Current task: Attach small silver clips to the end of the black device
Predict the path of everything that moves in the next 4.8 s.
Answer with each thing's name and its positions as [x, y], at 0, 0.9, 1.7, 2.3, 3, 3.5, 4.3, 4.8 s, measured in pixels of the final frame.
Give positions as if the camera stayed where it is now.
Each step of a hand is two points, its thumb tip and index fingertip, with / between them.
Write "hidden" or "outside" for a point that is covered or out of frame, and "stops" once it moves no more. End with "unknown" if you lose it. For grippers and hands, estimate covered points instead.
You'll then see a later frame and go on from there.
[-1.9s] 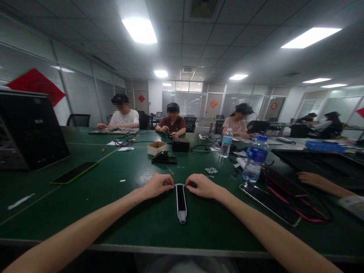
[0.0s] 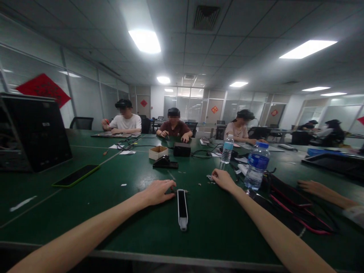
small silver metal clip: [210, 177] [181, 184] [169, 189] [171, 193] [172, 194] hidden hidden hidden
small silver metal clip: [215, 176] [215, 176] [215, 176] [215, 176] [214, 176] [213, 176] [199, 176] [192, 189]
left hand: [174, 196]/[176, 189] [181, 192]/[178, 188] [166, 186]/[170, 187] [170, 188]/[172, 189] [170, 191]/[171, 192] [171, 194]/[173, 193] stops
right hand: [213, 176]/[212, 176] [187, 183]/[186, 183] [190, 193]/[190, 193] [189, 194]/[189, 195] [207, 175]/[208, 174] [214, 176]/[215, 177] [201, 180]/[201, 179] [191, 193]/[190, 192]

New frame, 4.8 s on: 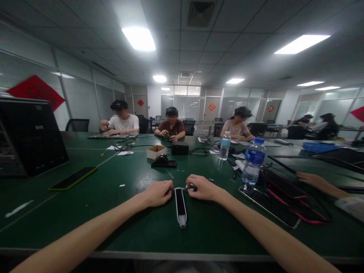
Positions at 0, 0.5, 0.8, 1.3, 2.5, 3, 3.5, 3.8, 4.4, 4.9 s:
right hand: [190, 191]/[189, 189] [185, 197]/[185, 189] [184, 198]/[183, 190] [203, 178]/[200, 177] [191, 186]/[190, 188] [188, 189]/[187, 190] stops

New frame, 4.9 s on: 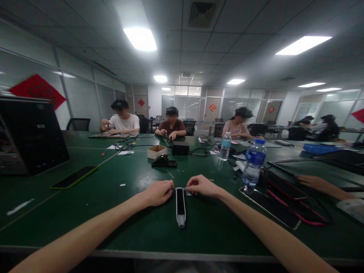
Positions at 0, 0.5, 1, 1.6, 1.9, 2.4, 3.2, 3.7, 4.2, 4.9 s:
right hand: [187, 190]/[187, 189] [187, 190]/[186, 187] [196, 181]/[194, 180] [208, 180]/[206, 181] [207, 179]/[206, 181] [206, 180]/[204, 181] [187, 187]/[186, 189] [182, 191]/[180, 190] [181, 191]/[180, 190] [193, 186]/[192, 186]

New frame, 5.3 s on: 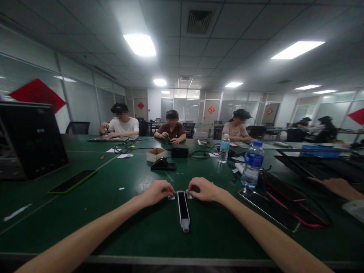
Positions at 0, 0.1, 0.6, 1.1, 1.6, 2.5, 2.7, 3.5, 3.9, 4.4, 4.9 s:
right hand: [191, 193]/[190, 193] [191, 193]/[190, 193] [190, 195]/[189, 194] [189, 194]/[189, 194] [201, 178]/[201, 180] [213, 182]/[212, 183] [211, 182]/[210, 182] [206, 182]/[205, 185] [204, 186]/[201, 187] [190, 189]/[190, 191] [195, 193]/[193, 192]

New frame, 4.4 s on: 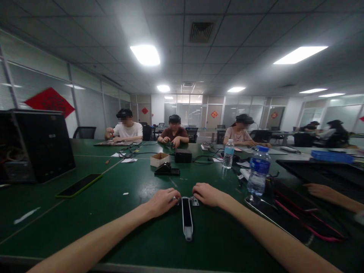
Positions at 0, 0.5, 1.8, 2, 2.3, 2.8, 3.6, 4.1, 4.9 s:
right hand: [194, 195]/[194, 197] [200, 199]/[198, 198] [193, 199]/[193, 199] [193, 198]/[194, 199] [193, 200]/[194, 201] [193, 198]/[194, 200] [193, 201]/[194, 200] [198, 193]/[198, 193] [211, 189]/[208, 190]

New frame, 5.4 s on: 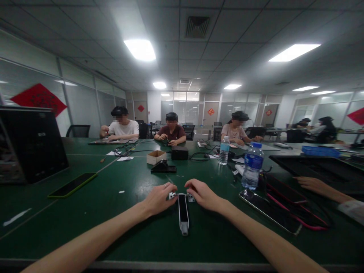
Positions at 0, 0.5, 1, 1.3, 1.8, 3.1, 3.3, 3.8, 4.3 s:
right hand: [188, 190]/[186, 189] [180, 201]/[182, 197] [189, 191]/[188, 191] [191, 196]/[191, 195] stops

